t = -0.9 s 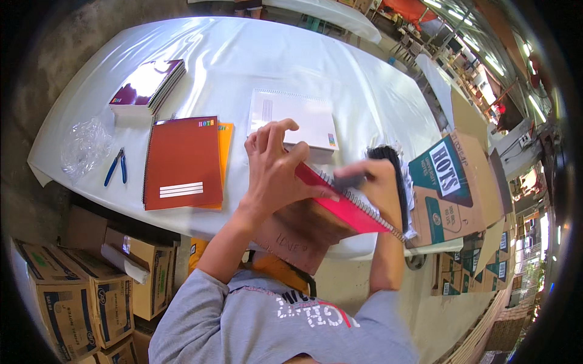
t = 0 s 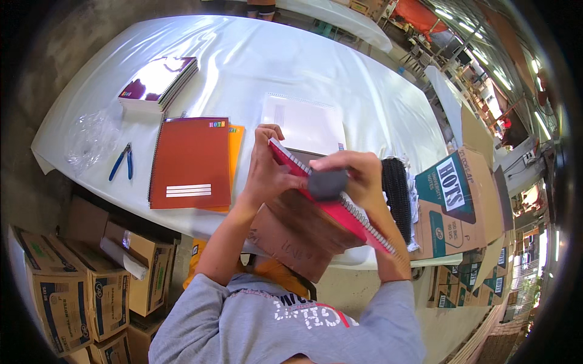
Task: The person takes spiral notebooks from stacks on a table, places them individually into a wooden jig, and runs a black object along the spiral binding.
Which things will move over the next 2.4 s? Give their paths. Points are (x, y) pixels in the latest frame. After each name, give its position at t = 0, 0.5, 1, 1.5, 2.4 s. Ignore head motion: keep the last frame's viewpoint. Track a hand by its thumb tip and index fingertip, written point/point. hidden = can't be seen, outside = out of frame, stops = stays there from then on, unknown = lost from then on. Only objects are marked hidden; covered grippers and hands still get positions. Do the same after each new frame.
pink spiral notebook: (333, 206) (333, 207) (336, 204) (367, 163) (327, 170)
black block tool: (328, 183) (305, 155) (332, 175) hidden hidden
left hand: (317, 187)/(277, 139) (316, 192)/(278, 139) (314, 175)/(270, 145) (291, 50)/(265, 52) (247, 89)/(262, 94)
right hand: (331, 173)/(323, 161) (311, 158)/(302, 149) (337, 193)/(338, 174) (331, 168)/(308, 157) (381, 161)/(388, 141)

